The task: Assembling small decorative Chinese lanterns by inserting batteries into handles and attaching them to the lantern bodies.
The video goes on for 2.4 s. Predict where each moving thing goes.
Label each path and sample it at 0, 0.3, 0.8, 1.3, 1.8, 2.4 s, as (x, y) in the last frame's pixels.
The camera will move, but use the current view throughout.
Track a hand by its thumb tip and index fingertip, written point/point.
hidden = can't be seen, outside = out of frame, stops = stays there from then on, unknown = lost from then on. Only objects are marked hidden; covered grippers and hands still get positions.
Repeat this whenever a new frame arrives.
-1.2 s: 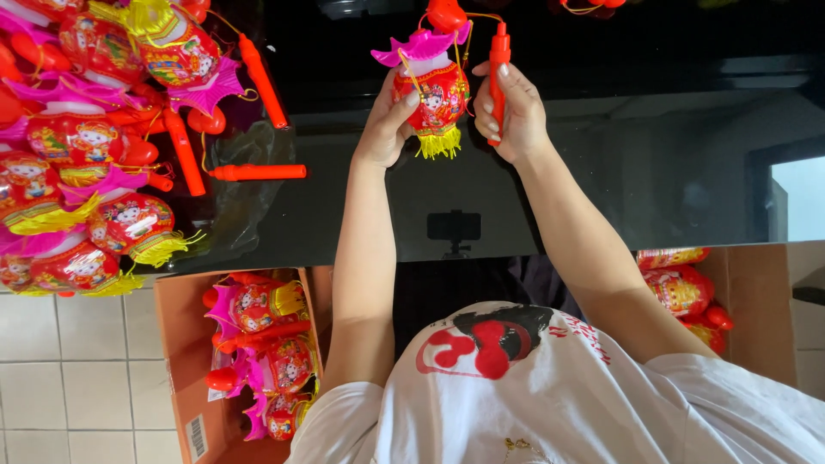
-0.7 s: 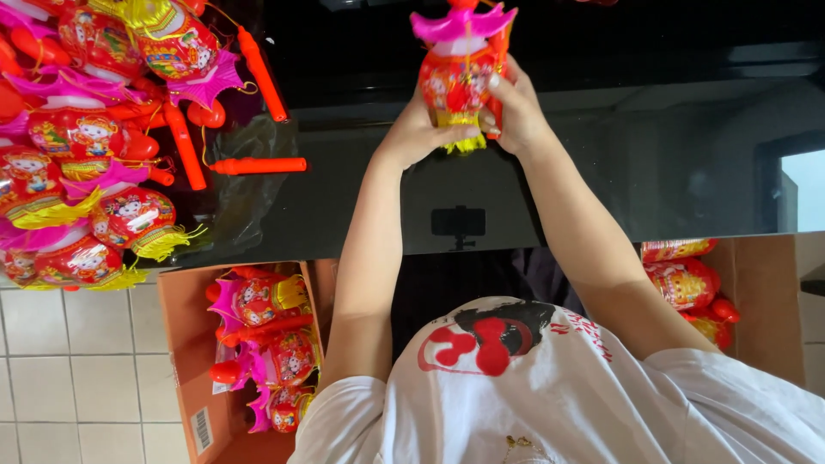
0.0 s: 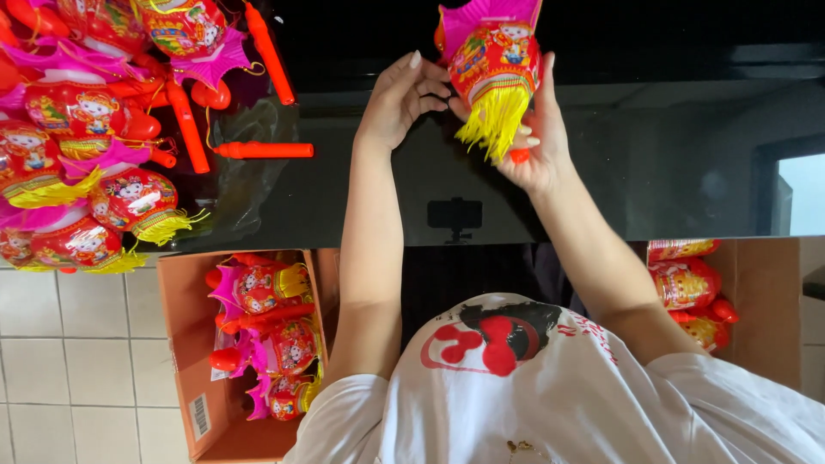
red toy lantern with pink roof, yellow tassel and attached red handle: (492, 64) (486, 68) (463, 90) (492, 142) (491, 157) (451, 91)
left hand: (418, 59)/(439, 75) (418, 68)/(449, 89) (470, 134)/(456, 54) (493, 187)/(481, 135) (485, 180)/(487, 138) (408, 79)/(475, 76)
right hand: (551, 58)/(469, 79) (543, 67)/(461, 88) (491, 135)/(505, 67) (557, 149)/(541, 143) (552, 183)/(539, 162) (524, 95)/(500, 87)

